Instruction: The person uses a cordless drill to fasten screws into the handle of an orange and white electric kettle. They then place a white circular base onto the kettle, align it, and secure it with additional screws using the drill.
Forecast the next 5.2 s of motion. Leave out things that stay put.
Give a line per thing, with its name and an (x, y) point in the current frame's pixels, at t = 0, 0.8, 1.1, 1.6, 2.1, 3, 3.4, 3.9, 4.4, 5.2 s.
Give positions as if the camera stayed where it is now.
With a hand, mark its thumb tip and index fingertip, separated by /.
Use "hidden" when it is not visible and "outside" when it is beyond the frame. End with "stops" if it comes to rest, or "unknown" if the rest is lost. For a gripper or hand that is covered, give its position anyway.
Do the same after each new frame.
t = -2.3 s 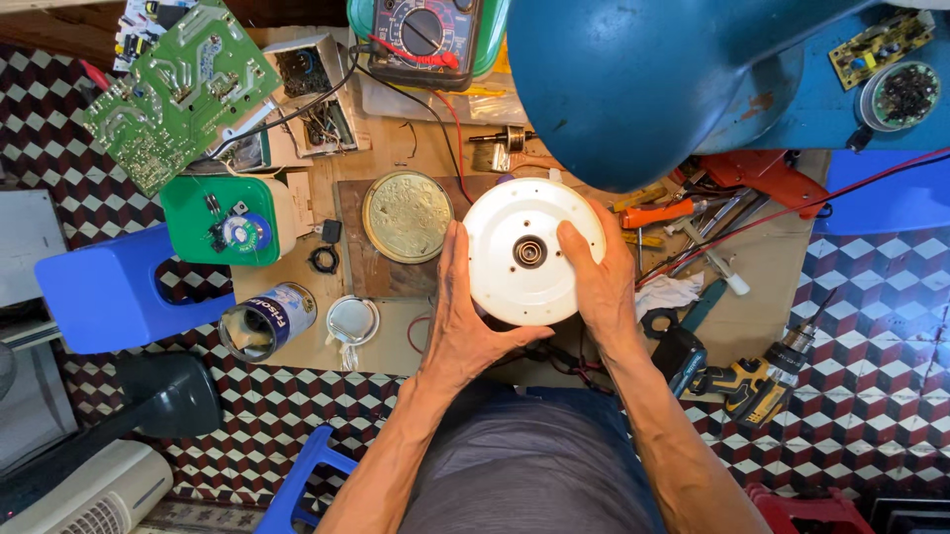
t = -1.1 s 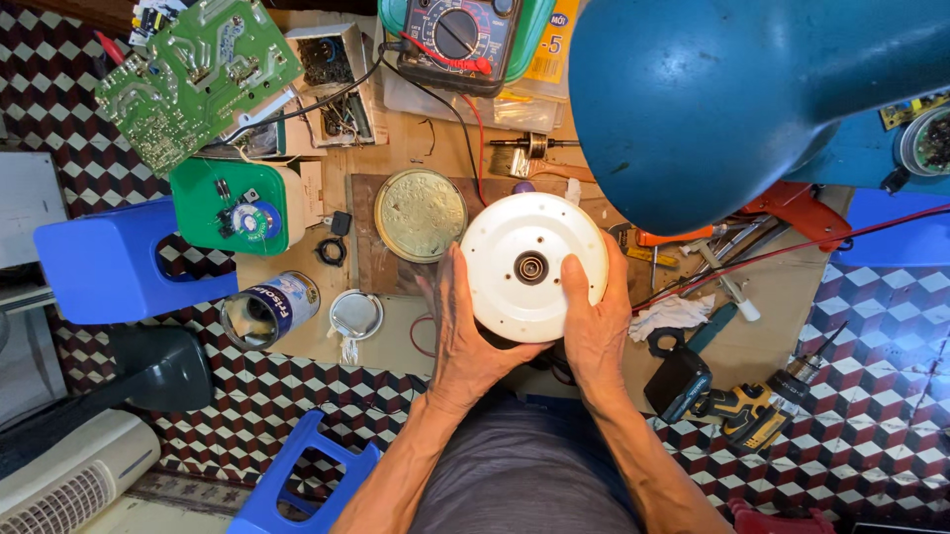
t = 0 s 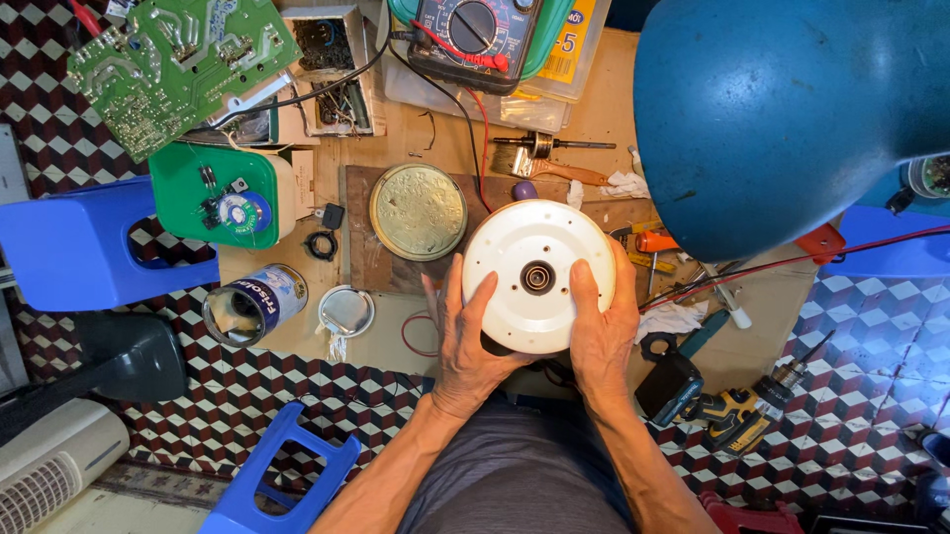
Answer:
left hand: (550, 350)/(489, 276) (545, 361)/(441, 253) (542, 362)/(450, 255) (542, 363)/(450, 261) (541, 361)/(448, 269) (497, 320)/(444, 265) (491, 295)/(453, 254) (487, 279)/(462, 241) stops

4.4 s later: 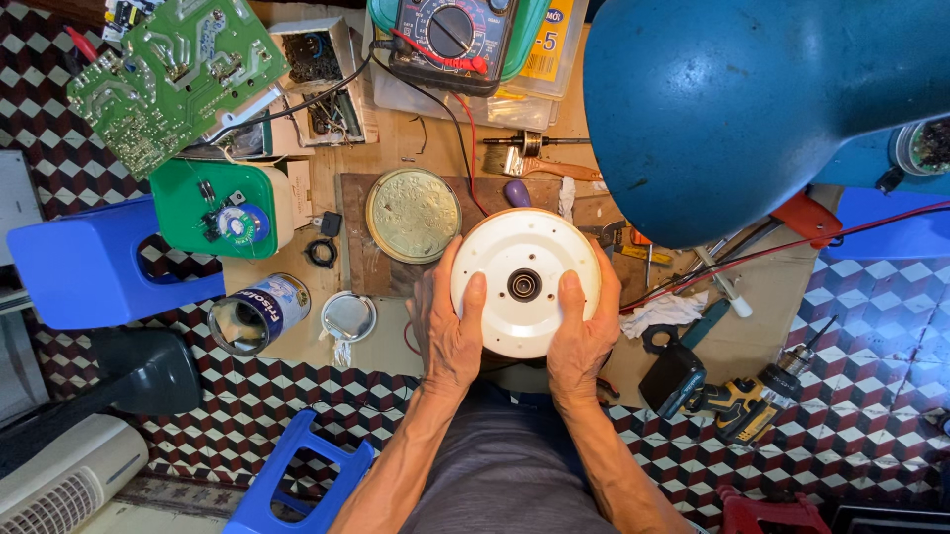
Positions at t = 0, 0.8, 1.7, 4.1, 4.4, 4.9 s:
orange and white kettle with white circular base: (524, 285) (525, 283) (526, 282) (577, 332) (578, 347) (559, 333)
left hand: (480, 281)/(455, 243) (481, 280)/(456, 241) (481, 277)/(457, 238) (567, 289)/(571, 240) (577, 315)/(588, 266) (573, 312)/(590, 281)
right hand: (570, 276)/(590, 247) (573, 278)/(593, 252) (573, 275)/(593, 249) (606, 386)/(652, 357) (596, 407)/(637, 375) (552, 393)/(581, 373)

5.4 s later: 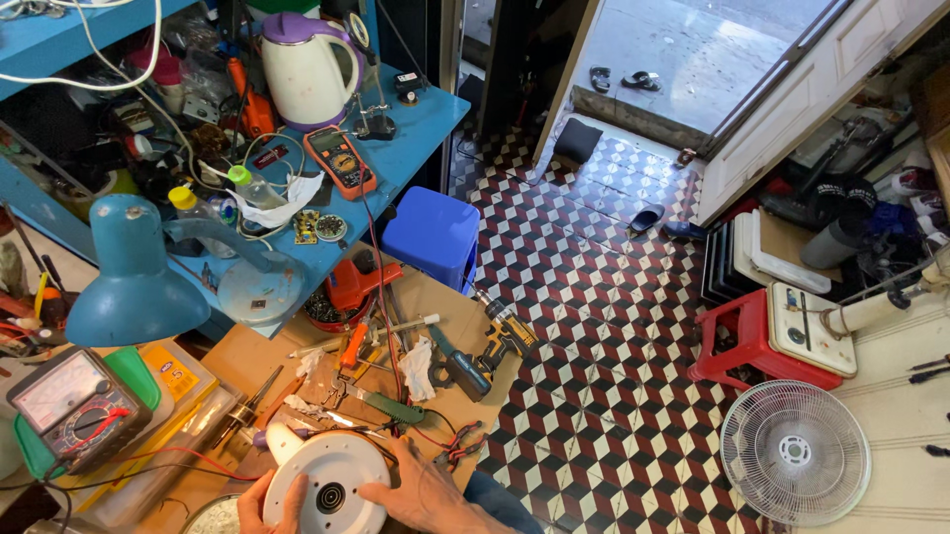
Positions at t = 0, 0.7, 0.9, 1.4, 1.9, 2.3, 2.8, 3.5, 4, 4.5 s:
orange and white kettle with white circular base: (330, 488) outside outside outside outside outside stops
left hand: (303, 471)/(270, 465) outside/(284, 529) outside outside outside outside outside outside outside outside
right hand: (367, 491)/(390, 443) (322, 512)/(316, 482) outside/(312, 511) outside/(301, 510) (255, 524)/(258, 503) (252, 521)/(257, 500) (258, 516)/(264, 496) (258, 514)/(263, 498) (255, 518)/(260, 502) (253, 522)/(257, 503)

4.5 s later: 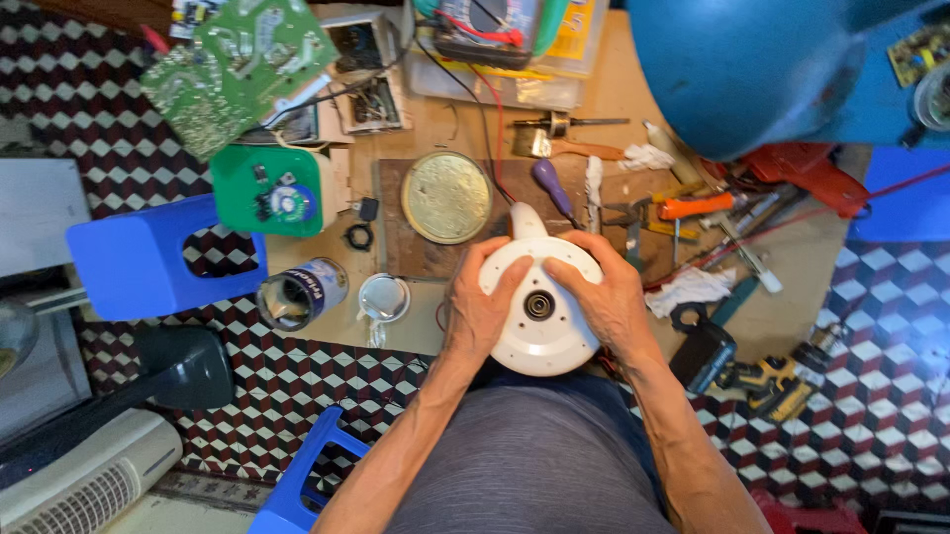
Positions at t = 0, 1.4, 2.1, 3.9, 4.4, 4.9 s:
orange and white kettle with white circular base: (539, 303) (518, 309) (515, 308) (574, 251) (570, 248) (531, 231)
left hand: (525, 264)/(507, 244) (431, 189)/(425, 186) (502, 295)/(497, 288) unknown
right hand: (549, 266)/(560, 242) (529, 274)/(545, 247) (523, 274)/(535, 250) (567, 260)/(577, 243) (560, 267)/(568, 239) (551, 251)/(570, 224)

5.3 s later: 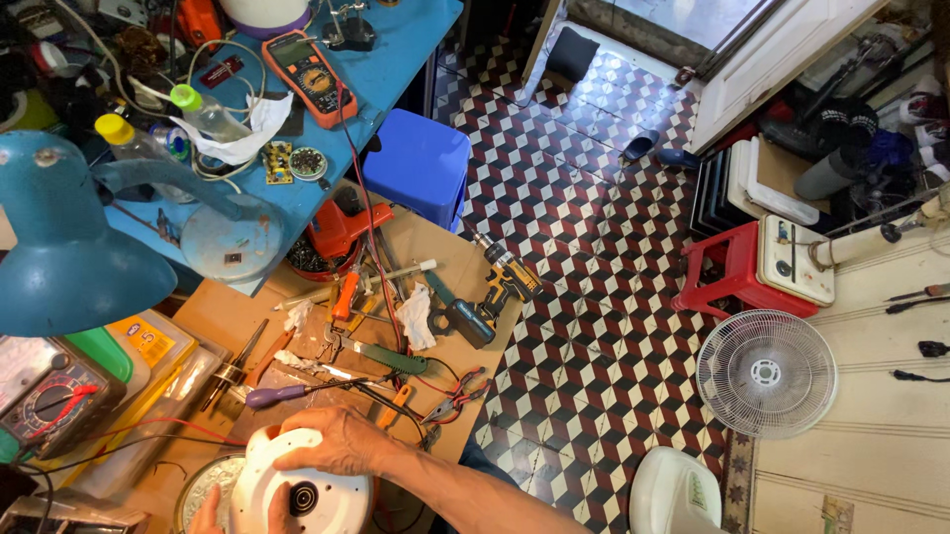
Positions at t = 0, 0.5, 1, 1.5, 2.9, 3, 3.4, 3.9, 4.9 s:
orange and white kettle with white circular base: (301, 488) (305, 501) (318, 497) (322, 496) (324, 464) (320, 465) (316, 465) (319, 464) (314, 471)
left hand: (275, 484)/(265, 467) (294, 475)/(283, 452) (303, 480)/(287, 453) (306, 477)/(286, 445) unknown
right hand: (284, 469)/(283, 443) (277, 498)/(255, 470) (292, 497)/(280, 466) (293, 501)/(295, 460) (334, 452)/(340, 409) (332, 459)/(343, 408) (321, 487)/(311, 470) (306, 486)/(297, 473) (296, 483)/(286, 468)

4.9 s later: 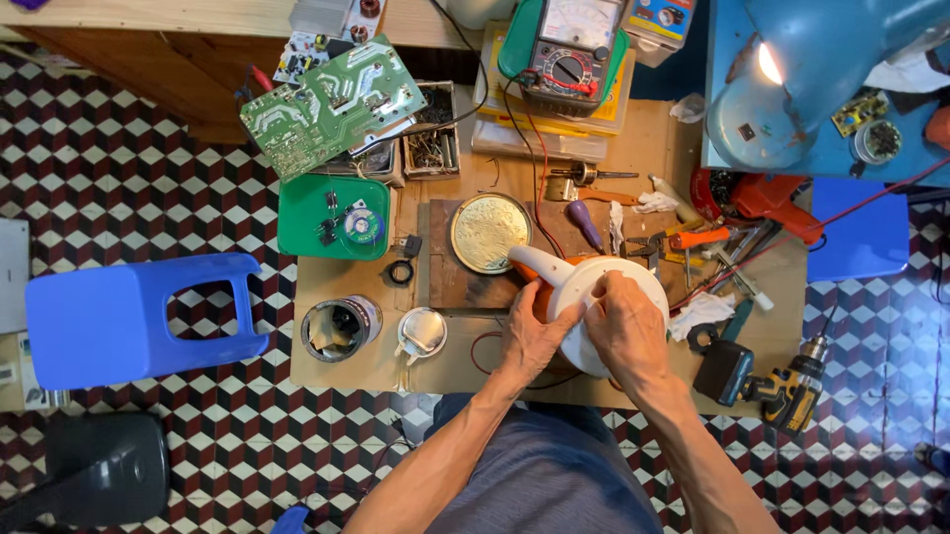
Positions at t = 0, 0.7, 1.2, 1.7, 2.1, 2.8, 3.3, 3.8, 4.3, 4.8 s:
orange and white kettle with white circular base: (600, 311) (601, 340) (600, 341) (603, 324) (609, 315) (615, 317) (634, 320) (638, 295) (630, 304) (651, 320)
left hand: (579, 311)/(540, 278) (584, 360)/(532, 326) (585, 362)/(532, 333) (579, 336)/(535, 316) (582, 323)/(547, 308) (588, 322)/(545, 304) (590, 316)/(562, 295) (596, 288)/(564, 270) (571, 283)/(542, 256) (600, 310)/(612, 270)
right hand: (592, 303)/(603, 289) (518, 238)/(516, 231) (506, 273)/(493, 271) (596, 230)/(594, 229) (618, 317)/(614, 314) (609, 319)/(606, 311) (636, 329)/(644, 322) (656, 306)/(660, 307) (660, 320)/(664, 321) (655, 328)/(656, 326)

